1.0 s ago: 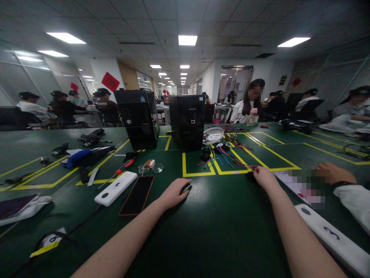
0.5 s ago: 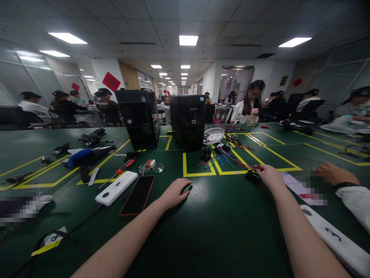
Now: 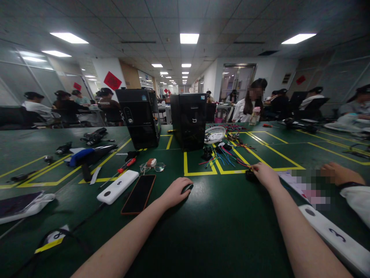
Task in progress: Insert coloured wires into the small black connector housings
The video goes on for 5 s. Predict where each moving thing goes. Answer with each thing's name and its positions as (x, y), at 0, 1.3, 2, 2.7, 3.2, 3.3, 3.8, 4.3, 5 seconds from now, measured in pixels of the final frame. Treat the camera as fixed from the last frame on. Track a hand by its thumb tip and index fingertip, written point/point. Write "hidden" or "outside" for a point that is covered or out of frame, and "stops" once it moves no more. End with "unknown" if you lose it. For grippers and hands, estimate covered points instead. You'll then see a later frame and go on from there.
black connector housing with coloured wires: (250, 175) (249, 175) (244, 176) (249, 176) (249, 176) (249, 175) (248, 174) (230, 176) (190, 188)
left hand: (190, 190)/(195, 184) (190, 190)/(195, 186) (190, 191)/(194, 186) (190, 191)/(194, 186) (190, 191)/(195, 186) (190, 191)/(195, 186) (190, 190)/(195, 186) (190, 191)/(194, 186) (183, 178)/(186, 176)
right hand: (252, 168)/(250, 169) (251, 170)/(250, 170) (247, 174)/(244, 176) (263, 166)/(261, 167) (256, 171)/(254, 173) (254, 170)/(253, 172) (253, 171)/(251, 171) (235, 172)/(235, 174) (190, 197)/(186, 185)

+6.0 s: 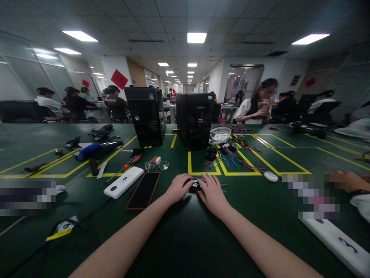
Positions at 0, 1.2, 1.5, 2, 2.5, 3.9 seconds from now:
left hand: (192, 182)/(194, 180) (194, 188)/(194, 180) (193, 188)/(194, 179) (190, 185)/(190, 177) (194, 188)/(193, 180) (195, 189)/(197, 179)
right hand: (200, 191)/(197, 181) (198, 185)/(195, 184) (198, 184)/(196, 184) (196, 188)/(194, 184) (201, 182)/(200, 182) (199, 184)/(196, 182)

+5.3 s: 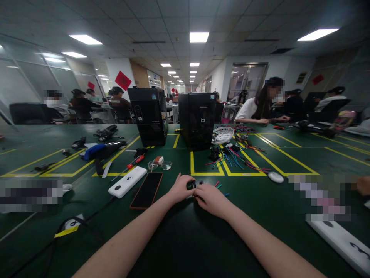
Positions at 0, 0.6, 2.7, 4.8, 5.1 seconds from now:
black connector housing with coloured wires: (198, 190) (197, 199) hidden (272, 186) (273, 183)
left hand: (196, 189)/(196, 183) (198, 190)/(197, 183) (198, 192)/(202, 189) stops

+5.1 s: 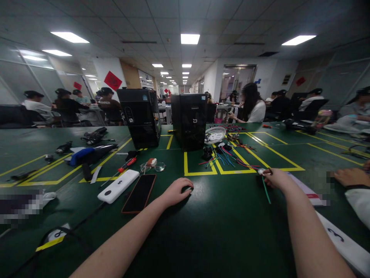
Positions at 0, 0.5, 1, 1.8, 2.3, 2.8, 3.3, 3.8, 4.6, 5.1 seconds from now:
black connector housing with coloured wires: (261, 179) (264, 182) (263, 181) (259, 179) (257, 178) (256, 178) (246, 175) (191, 187) stops
left hand: (191, 191)/(195, 188) (191, 191)/(195, 188) (191, 191)/(195, 189) (191, 191)/(195, 189) (191, 191)/(195, 188) (191, 191)/(195, 189) (191, 190)/(195, 188) (185, 178)/(188, 180) stops
right hand: (265, 175)/(262, 175) (273, 178)/(271, 178) (271, 176)/(270, 178) unknown

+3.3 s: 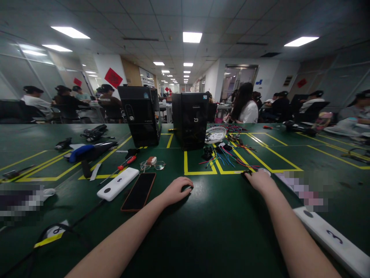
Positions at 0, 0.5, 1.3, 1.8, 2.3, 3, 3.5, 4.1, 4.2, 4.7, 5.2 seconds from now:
black connector housing with coloured wires: (246, 176) (191, 186) (191, 186) (191, 187) (191, 186) (193, 186) (189, 182) (192, 184) stops
left hand: (191, 190)/(195, 188) (186, 178)/(188, 179) (185, 178)/(188, 181) (185, 178)/(188, 182) (183, 178)/(188, 182) (182, 177)/(189, 180) (188, 185)/(188, 179) stops
right hand: (245, 173)/(252, 177) (190, 195)/(189, 181) (192, 193)/(188, 182) (193, 194)/(188, 183) (194, 193)/(188, 183) (197, 189)/(191, 181) (190, 183)/(187, 182) (195, 181)/(191, 180) (193, 187)/(189, 186) (197, 180)/(195, 178) (197, 181)/(194, 182)

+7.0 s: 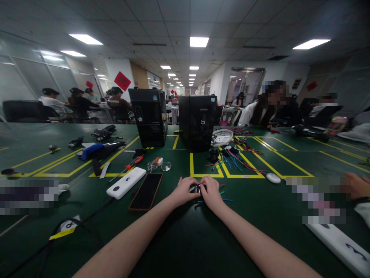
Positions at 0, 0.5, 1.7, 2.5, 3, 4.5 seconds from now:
black connector housing with coloured wires: (200, 189) (204, 192) (200, 189) (243, 183) (260, 185) (258, 185)
left hand: (201, 195)/(200, 186) (200, 195)/(199, 186) (196, 188)/(196, 181) (198, 192)/(200, 178) stops
right hand: (203, 185)/(201, 185) (208, 178)/(206, 178) (205, 193)/(203, 193) (242, 185)/(248, 186) (264, 175)/(266, 178) (264, 182)/(259, 178)

